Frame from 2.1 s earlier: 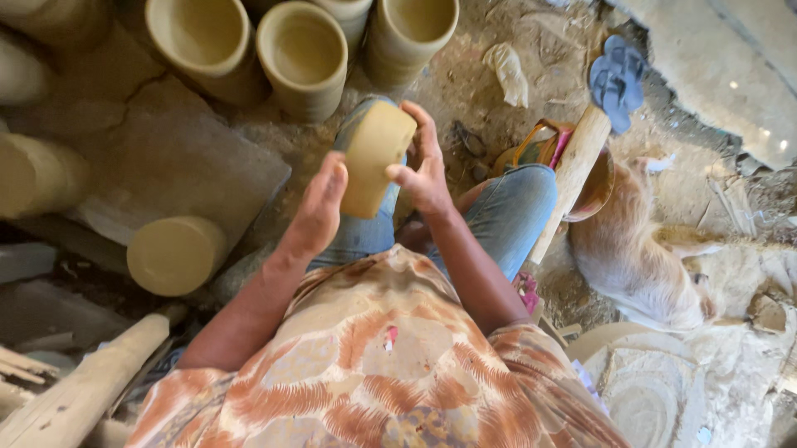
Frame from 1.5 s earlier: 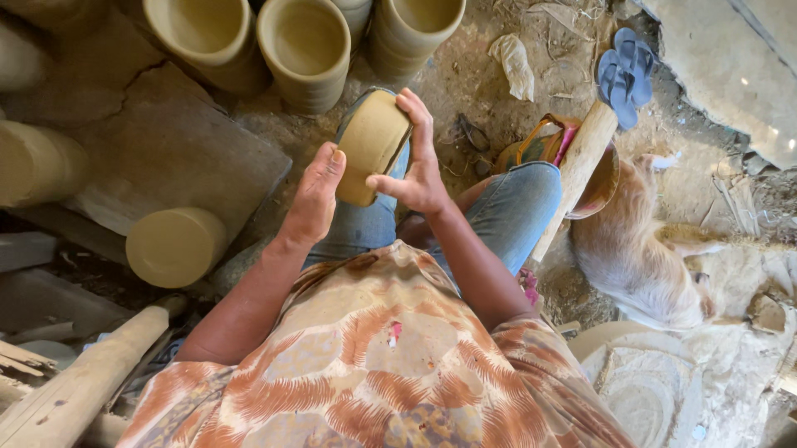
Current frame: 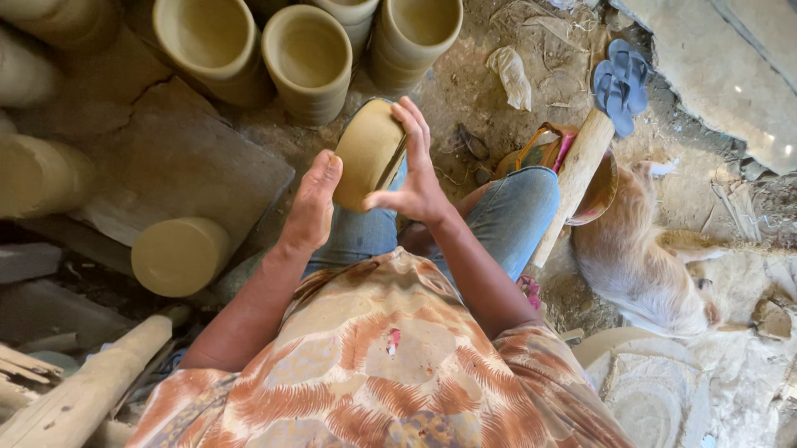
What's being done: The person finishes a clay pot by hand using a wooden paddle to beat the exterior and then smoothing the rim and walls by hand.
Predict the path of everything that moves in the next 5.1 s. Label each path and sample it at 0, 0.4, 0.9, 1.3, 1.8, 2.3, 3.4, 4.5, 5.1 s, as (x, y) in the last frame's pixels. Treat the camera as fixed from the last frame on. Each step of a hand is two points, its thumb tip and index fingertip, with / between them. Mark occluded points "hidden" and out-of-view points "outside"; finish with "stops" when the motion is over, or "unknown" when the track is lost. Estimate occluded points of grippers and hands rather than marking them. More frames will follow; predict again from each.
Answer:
shallow round clay pot: (369, 154) (376, 154) (386, 150) (382, 150) (381, 159) (350, 165) (321, 203) (345, 160) (321, 194)
flat wooden paddle: (574, 174) (574, 174) (574, 174) (574, 174) (574, 174) (574, 174) (588, 158) (514, 129) (386, 153)
left hand: (337, 158)/(351, 158) (348, 167)/(359, 170) (350, 161)/(359, 161) (337, 161)/(350, 164) (330, 163)/(347, 162) (318, 176)/(334, 158) (330, 153)/(386, 153) (289, 151)/(351, 140) (284, 140)/(353, 131)
right hand: (364, 199)/(400, 115) (402, 149)/(409, 113) (422, 122)/(421, 116) (387, 153)/(412, 112) (376, 183)/(414, 118) (401, 130)/(387, 118) (573, 155)/(617, 141) (469, 218)/(519, 139) (413, 243)/(398, 193)

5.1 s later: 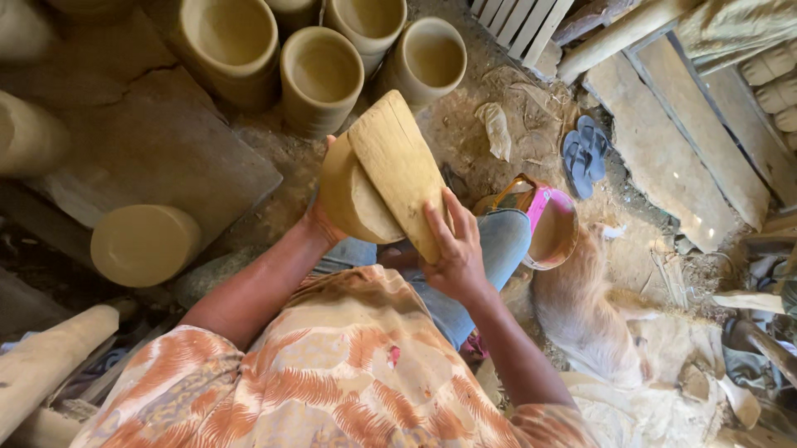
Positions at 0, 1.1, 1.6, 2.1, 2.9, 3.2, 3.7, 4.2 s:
shallow round clay pot: (356, 193) (356, 203) (358, 203) (363, 191) (365, 182) (365, 179) (374, 205) (366, 204)
flat wooden paddle: (401, 172) (403, 167) (396, 180) (544, 153) (393, 186) (397, 191) (426, 171) (394, 185)
right hand: (428, 256)/(428, 205) (436, 255)/(437, 200) (432, 261)/(430, 211) (475, 250)/(544, 190) (431, 261)/(428, 215) (430, 270)/(433, 220) (436, 259)/(451, 200) (433, 270)/(429, 221)

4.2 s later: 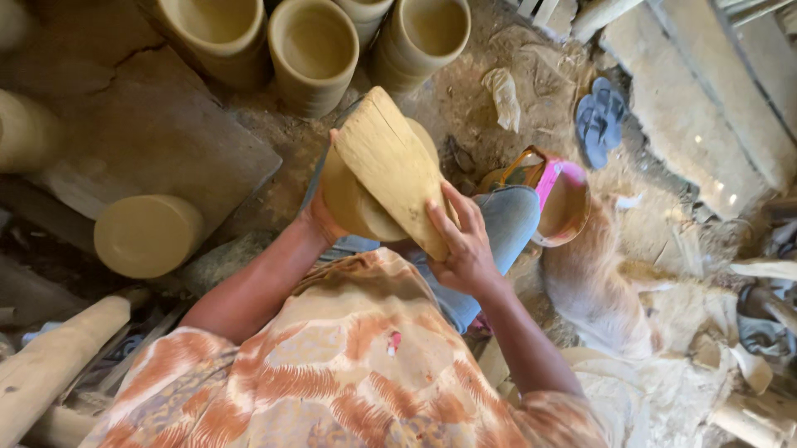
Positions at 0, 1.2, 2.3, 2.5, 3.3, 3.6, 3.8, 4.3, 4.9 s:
shallow round clay pot: (364, 189) (376, 187) (358, 209) (358, 193) (389, 138) (358, 208) (366, 195) (373, 196) (355, 196)
flat wooden paddle: (392, 168) (456, 164) (392, 176) (414, 163) (385, 196) (406, 164) (423, 145) (411, 149) (386, 164)
left hand: (331, 133)/(398, 136) (330, 140)/(397, 144) (335, 149)/(394, 156) (334, 146)/(392, 151) (323, 155)/(371, 150) (335, 148)/(380, 143) (335, 144)/(384, 141) (343, 140)/(400, 142) (326, 130)/(390, 126)
right hand: (436, 255)/(430, 204) (433, 244)/(468, 208) (444, 253)/(431, 206) (440, 245)/(455, 210) (427, 263)/(429, 231) (450, 249)/(444, 206) (456, 237)/(465, 189) (454, 246)/(448, 186) (433, 252)/(428, 202)

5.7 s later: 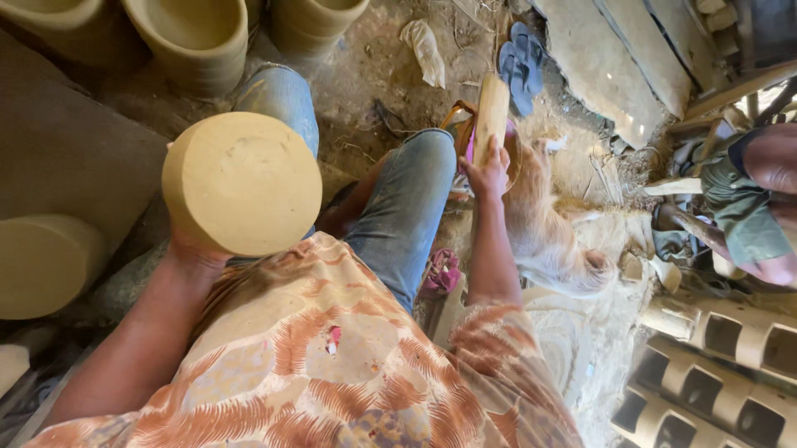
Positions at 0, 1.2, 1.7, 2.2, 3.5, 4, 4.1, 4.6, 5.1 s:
shallow round clay pot: (243, 183) (280, 146) (271, 152) (272, 151) (276, 163) (278, 157) (281, 161) (277, 167) (243, 140)
flat wooden paddle: (491, 124) (466, 159) stops
left hand: (177, 114)/(268, 102) (221, 175)/(212, 131) (181, 119)/(220, 80) (192, 163)/(190, 107) (224, 216)/(189, 156) (190, 127)/(238, 99) (193, 128)/(243, 101) (222, 140)/(226, 97) (262, 169)/(257, 159)
right hand: (460, 160)/(500, 130) (399, 103)/(371, 69) (364, 167)/(344, 124) (330, 113)/(297, 91) (335, 109)/(289, 94) (361, 147)/(346, 119) (390, 130)/(368, 94) (306, 109)/(268, 106) (380, 77)/(340, 58)

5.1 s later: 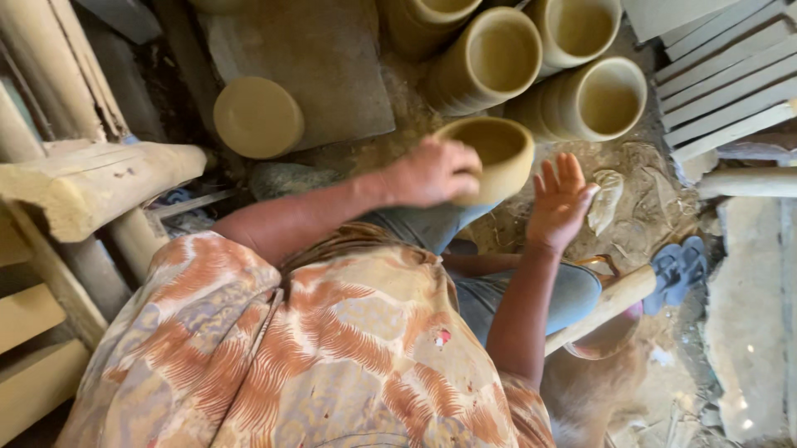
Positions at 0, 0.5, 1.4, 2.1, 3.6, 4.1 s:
shallow round clay pot: (486, 159) (257, 74) (257, 109) stops
shallow round clay pot with rough base edge: hidden hidden hidden outside (555, 116) (591, 183)
left hand: (478, 186)/(478, 177) (286, 113)/(265, 82) (197, 26)/(185, 40) outside (485, 151)/(486, 69) (538, 159)/(531, 166)
right hand: (599, 191)/(573, 156) (590, 224)/(583, 204) (583, 220)/(578, 206) (609, 234)/(599, 226) (576, 236)/(574, 223) (543, 226)/(605, 201)

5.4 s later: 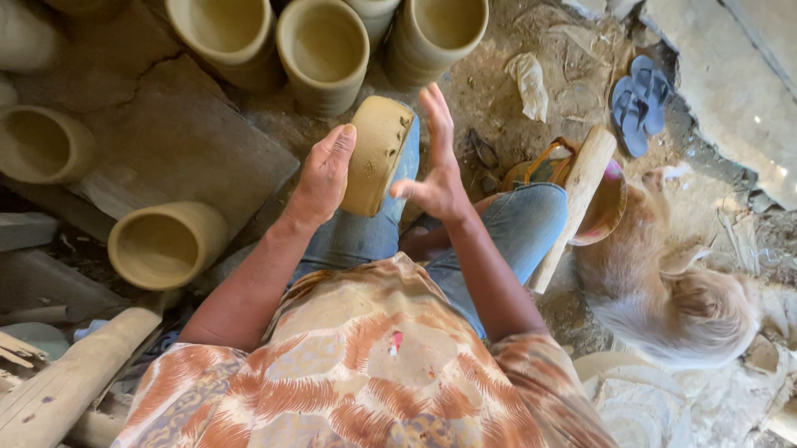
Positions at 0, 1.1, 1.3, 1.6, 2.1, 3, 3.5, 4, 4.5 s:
left hand: (350, 128)/(367, 145) (346, 113)/(373, 117) (346, 109)/(373, 113) (355, 128)/(369, 148) (345, 150)/(352, 172) (357, 152)/(366, 165) (361, 154)/(357, 177) (354, 161)/(358, 180) (359, 165)/(361, 181)
right hand: (389, 192)/(418, 102) (371, 185)/(388, 138) (372, 181)/(376, 149) (382, 190)/(429, 90) (406, 139)/(400, 107) (415, 127)/(407, 106) (416, 119)/(415, 107) (428, 130)/(413, 114) (391, 172)/(412, 114)

